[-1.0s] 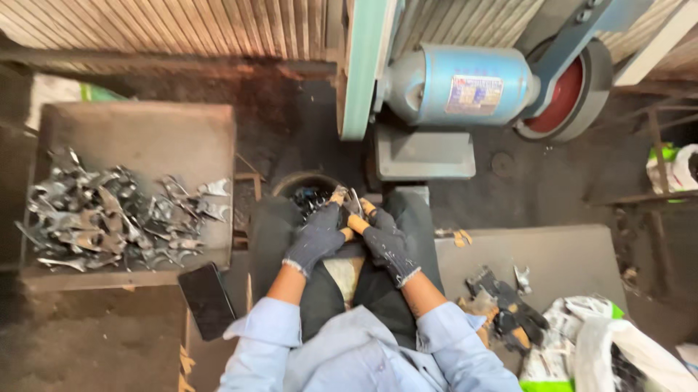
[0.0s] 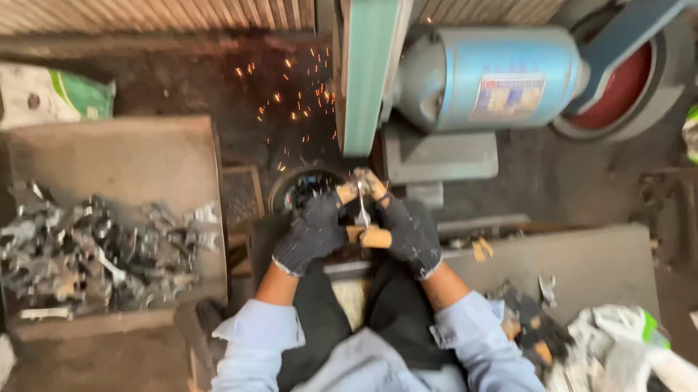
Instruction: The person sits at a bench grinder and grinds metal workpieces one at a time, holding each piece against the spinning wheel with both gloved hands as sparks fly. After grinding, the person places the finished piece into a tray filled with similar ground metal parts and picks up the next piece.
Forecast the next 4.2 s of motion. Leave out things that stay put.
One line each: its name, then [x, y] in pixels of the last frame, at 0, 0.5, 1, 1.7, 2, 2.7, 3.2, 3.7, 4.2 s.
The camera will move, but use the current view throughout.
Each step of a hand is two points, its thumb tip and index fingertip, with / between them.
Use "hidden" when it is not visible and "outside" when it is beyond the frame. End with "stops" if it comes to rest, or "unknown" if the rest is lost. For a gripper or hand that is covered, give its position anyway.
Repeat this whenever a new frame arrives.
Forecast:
forked metal workpiece: [362, 201] [367, 226] [353, 169] hidden hidden hidden hidden hidden hidden
forked metal workpiece: [201, 215] [201, 215] [201, 215] [195, 198] [327, 223] [362, 230] [368, 234] [356, 171] [364, 197]
left hand: [364, 222]/[363, 189] [383, 253]/[374, 211] [364, 172]/[371, 167] [211, 200]/[209, 188] [316, 221]/[313, 205] [360, 257]/[351, 226] [388, 266]/[374, 218] [358, 160]/[371, 168] [363, 226]/[359, 183]
right hand: [353, 228]/[359, 180] [377, 242]/[363, 227] [358, 180]/[358, 169] [326, 259]/[331, 225] [337, 236]/[335, 209] [358, 243]/[365, 226] [374, 264]/[369, 247] [349, 193]/[348, 180] [357, 222]/[364, 190]

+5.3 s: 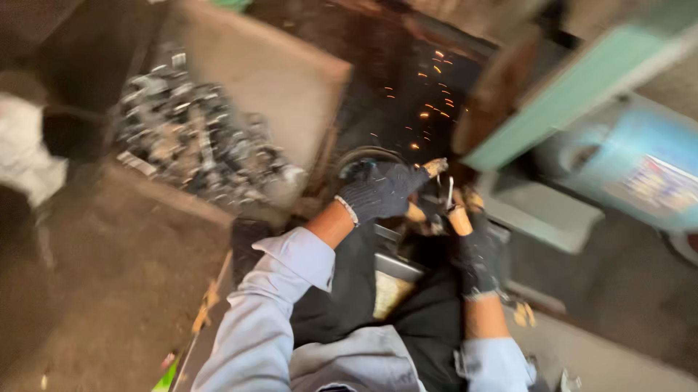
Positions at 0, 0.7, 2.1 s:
forked metal workpiece: hidden [412, 195] [445, 222]
left hand: [415, 208]/[430, 166] [411, 213]/[405, 172] [430, 253]/[424, 210]
right hand: [488, 211]/[480, 191] [408, 222]/[407, 212] [459, 233]/[450, 219]

